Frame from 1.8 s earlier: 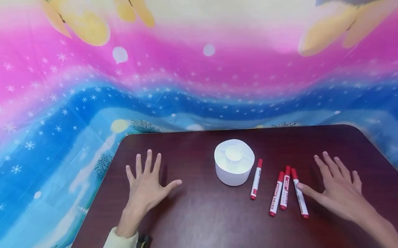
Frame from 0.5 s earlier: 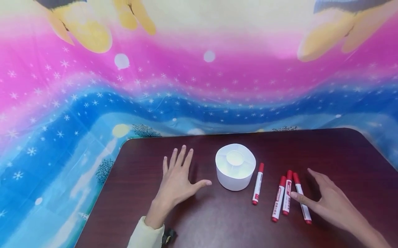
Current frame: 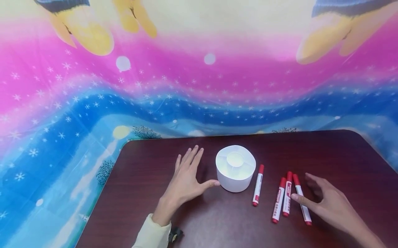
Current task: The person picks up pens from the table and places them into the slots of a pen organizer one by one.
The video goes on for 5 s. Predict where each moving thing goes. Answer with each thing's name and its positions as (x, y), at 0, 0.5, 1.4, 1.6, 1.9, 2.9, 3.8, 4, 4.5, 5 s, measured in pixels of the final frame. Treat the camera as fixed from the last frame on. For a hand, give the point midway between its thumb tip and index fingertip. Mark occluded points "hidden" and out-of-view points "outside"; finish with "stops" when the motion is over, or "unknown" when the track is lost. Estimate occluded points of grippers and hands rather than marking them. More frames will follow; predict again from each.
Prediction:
red-capped white marker: (302, 200) (302, 200) (302, 199) (303, 199) (305, 195) (284, 166) (271, 154) (269, 151) (265, 146) (261, 149)
left hand: (212, 165) (218, 165) (225, 166) (226, 166) (224, 164) (226, 161) (228, 165) stops
right hand: (304, 184) (303, 186) (301, 194) (302, 195) (305, 189) (285, 161) (273, 148) (271, 146) (268, 142) (265, 144)

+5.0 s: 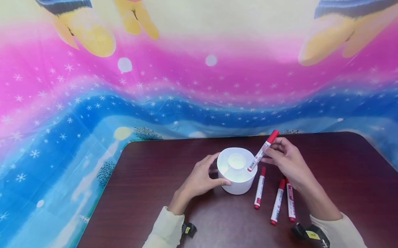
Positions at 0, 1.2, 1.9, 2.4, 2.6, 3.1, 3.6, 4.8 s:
red-capped white marker: (263, 151) (229, 155) (241, 151) (247, 150) (221, 156) stops
left hand: (230, 168) (228, 166) (229, 166) (229, 167) (229, 167) (230, 167) (222, 164) (227, 167)
right hand: (267, 145) (261, 145) (261, 147) (261, 147) (261, 146) (268, 145) (282, 152) (296, 170)

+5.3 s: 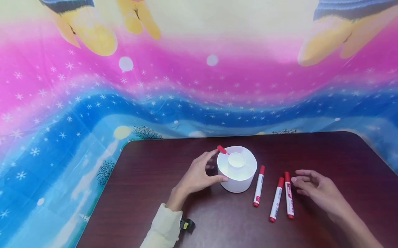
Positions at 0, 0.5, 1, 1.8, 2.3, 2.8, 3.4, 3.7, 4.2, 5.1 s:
red-capped white marker: (289, 195) (289, 195) (289, 195) (292, 191) (292, 187) (286, 181) (278, 174) (276, 171) (273, 165) (275, 150)
right hand: (297, 176) (296, 184) (290, 187) (293, 183) (294, 178) (289, 173) (281, 167) (279, 164) (276, 158) (278, 149)

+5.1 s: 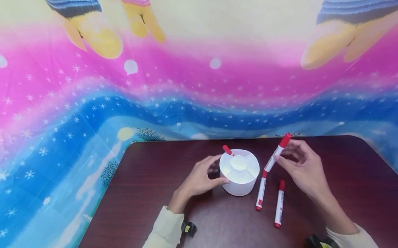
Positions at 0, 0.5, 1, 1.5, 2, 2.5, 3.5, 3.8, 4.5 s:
red-capped white marker: (277, 153) (274, 146) (268, 145) (266, 149) (263, 153) (261, 155) (227, 152) stops
right hand: (281, 152) (278, 145) (271, 144) (269, 147) (266, 149) (265, 152) (265, 151) (273, 154) (292, 173)

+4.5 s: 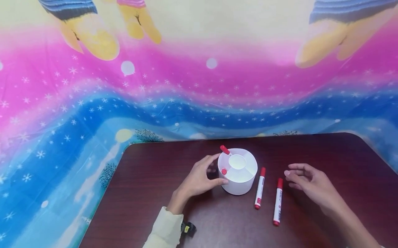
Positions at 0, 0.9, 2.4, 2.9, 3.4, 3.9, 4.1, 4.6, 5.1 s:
red-capped white marker: (278, 202) (278, 201) (276, 174) (274, 168) (274, 160) (275, 151) (275, 149) (271, 144) (268, 145)
right hand: (290, 171) (281, 189) (278, 165) (278, 159) (278, 153) (279, 145) (279, 143) (275, 139) (273, 140)

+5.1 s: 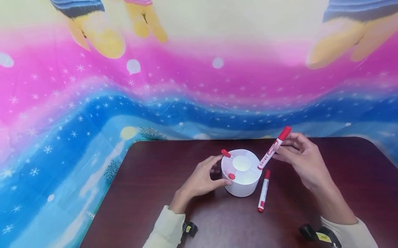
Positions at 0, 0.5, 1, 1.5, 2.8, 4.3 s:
red-capped white marker: (274, 148) (276, 148) (272, 151) (268, 153) (236, 152) (236, 152)
right hand: (279, 143) (278, 144) (273, 147) (268, 149) (276, 148) (276, 176)

